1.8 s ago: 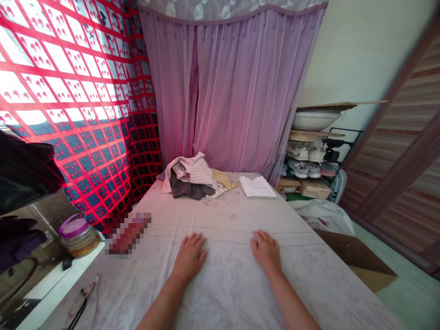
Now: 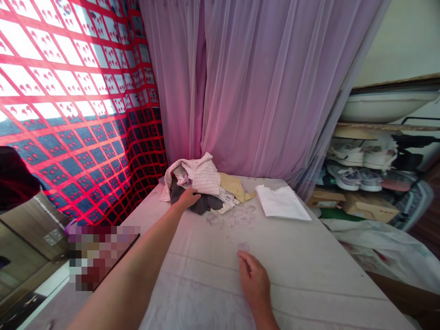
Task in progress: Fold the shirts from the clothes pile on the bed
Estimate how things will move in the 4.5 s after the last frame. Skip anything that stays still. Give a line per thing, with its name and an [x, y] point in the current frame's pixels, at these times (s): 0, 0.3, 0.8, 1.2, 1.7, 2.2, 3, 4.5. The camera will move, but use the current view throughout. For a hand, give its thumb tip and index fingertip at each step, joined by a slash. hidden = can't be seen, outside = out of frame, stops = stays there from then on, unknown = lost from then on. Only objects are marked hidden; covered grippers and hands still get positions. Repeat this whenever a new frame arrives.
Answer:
pink striped pants: [203, 175] [206, 178] [213, 248] [213, 248] [217, 253] [207, 259] [229, 259] [243, 277]
left hand: [200, 196]/[199, 192] [207, 197]/[207, 195] [224, 277]/[219, 299] [198, 260]/[198, 262] [201, 272]/[204, 267] [171, 272]/[170, 270] [170, 266]/[172, 255] [182, 208]/[180, 209]
right hand: [243, 260]/[236, 255] [243, 260]/[236, 255] [253, 257]/[249, 250] [236, 270]/[231, 261] [247, 237]/[243, 224] [232, 230]/[229, 229] unknown

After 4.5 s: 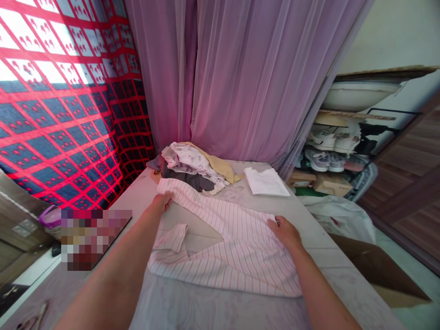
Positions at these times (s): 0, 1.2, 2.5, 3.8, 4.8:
pink striped pants: [232, 244] [230, 245] [233, 242] [217, 214] [221, 198]
left hand: [173, 191]/[171, 192] [164, 201]/[165, 195] [177, 233]/[179, 232] [161, 190]/[159, 190] [148, 182]/[150, 182]
right hand: [269, 219]/[271, 222] [271, 216]/[272, 220] [303, 281]/[286, 264] [269, 210]/[270, 214] [292, 200]/[293, 198]

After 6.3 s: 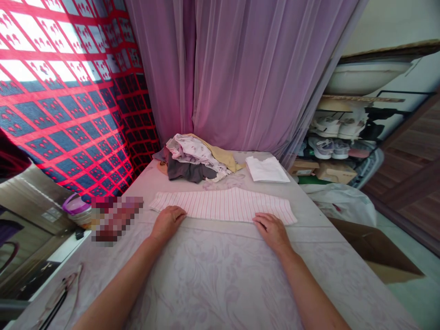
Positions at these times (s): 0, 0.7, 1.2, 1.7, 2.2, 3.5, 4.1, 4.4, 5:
left hand: [185, 215]/[186, 217] [174, 214]/[176, 214] [152, 207]/[154, 208] [155, 200]/[152, 200] [156, 197]/[153, 194] [185, 207]/[183, 198] stops
right hand: [256, 221]/[252, 221] [257, 223]/[254, 222] [258, 223]/[253, 221] [258, 223]/[253, 220] [258, 223]/[254, 219] [228, 199]/[229, 191] [235, 189]/[229, 191] [236, 190]/[233, 193] [238, 188]/[236, 184]

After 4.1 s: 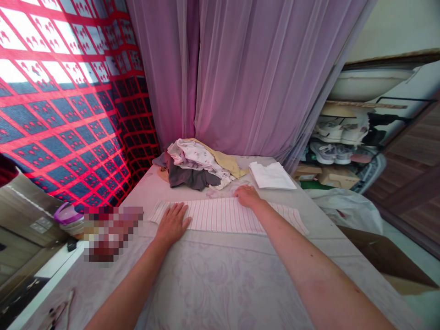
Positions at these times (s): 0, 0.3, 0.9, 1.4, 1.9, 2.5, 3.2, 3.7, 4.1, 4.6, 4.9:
left hand: [189, 218]/[187, 207] [189, 218]/[187, 207] [189, 218]/[187, 207] [190, 218]/[186, 206] [189, 219]/[185, 208] [188, 246]/[184, 230] [184, 269]/[179, 247] [183, 273]/[178, 251] [182, 267]/[178, 252] [176, 235]/[171, 246] [172, 236]/[167, 248]
right hand: [241, 197]/[235, 199] [243, 198]/[238, 201] [244, 196]/[242, 191] [301, 223]/[304, 221] [301, 224]/[306, 221] [269, 249]/[266, 234] [265, 265]/[259, 255] [266, 266]/[259, 257] [267, 268]/[259, 257] [251, 232]/[243, 228] [244, 231]/[239, 229]

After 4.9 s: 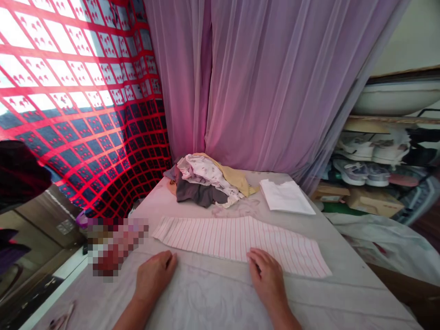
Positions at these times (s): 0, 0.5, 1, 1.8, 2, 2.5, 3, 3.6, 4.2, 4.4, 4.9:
left hand: [173, 257]/[167, 269] [173, 255]/[167, 268] [173, 254]/[168, 267] [173, 253]/[168, 264] [172, 252]/[172, 249] [169, 252]/[171, 246] [159, 251]/[165, 243] [165, 252]/[173, 242] [161, 250]/[167, 238] [161, 249]/[167, 238] [158, 248]/[162, 235]
right hand: [251, 261]/[246, 257] [252, 259]/[246, 256] [252, 259]/[246, 257] [251, 261]/[245, 257] [252, 261]/[246, 258] [248, 253]/[242, 248] [198, 221]/[196, 217] [195, 218]/[196, 220] [189, 249]/[188, 248] [189, 246]/[188, 249] [186, 258]/[184, 245]

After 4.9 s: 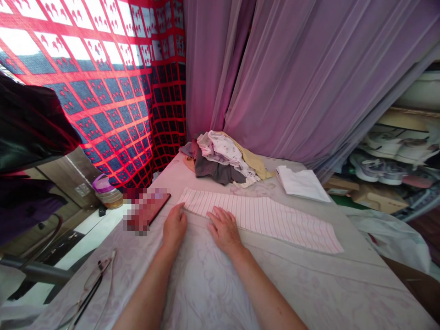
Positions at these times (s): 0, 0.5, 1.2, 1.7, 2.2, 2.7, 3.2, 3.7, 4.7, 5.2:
right hand: [209, 224]/[206, 214] [240, 232]/[235, 224] [239, 231]/[234, 223] [239, 231]/[234, 223] [239, 231]/[235, 223] [239, 231]/[235, 223] [240, 232]/[235, 223] [292, 217]/[284, 209] [319, 216]/[316, 209] [299, 221]/[300, 214]

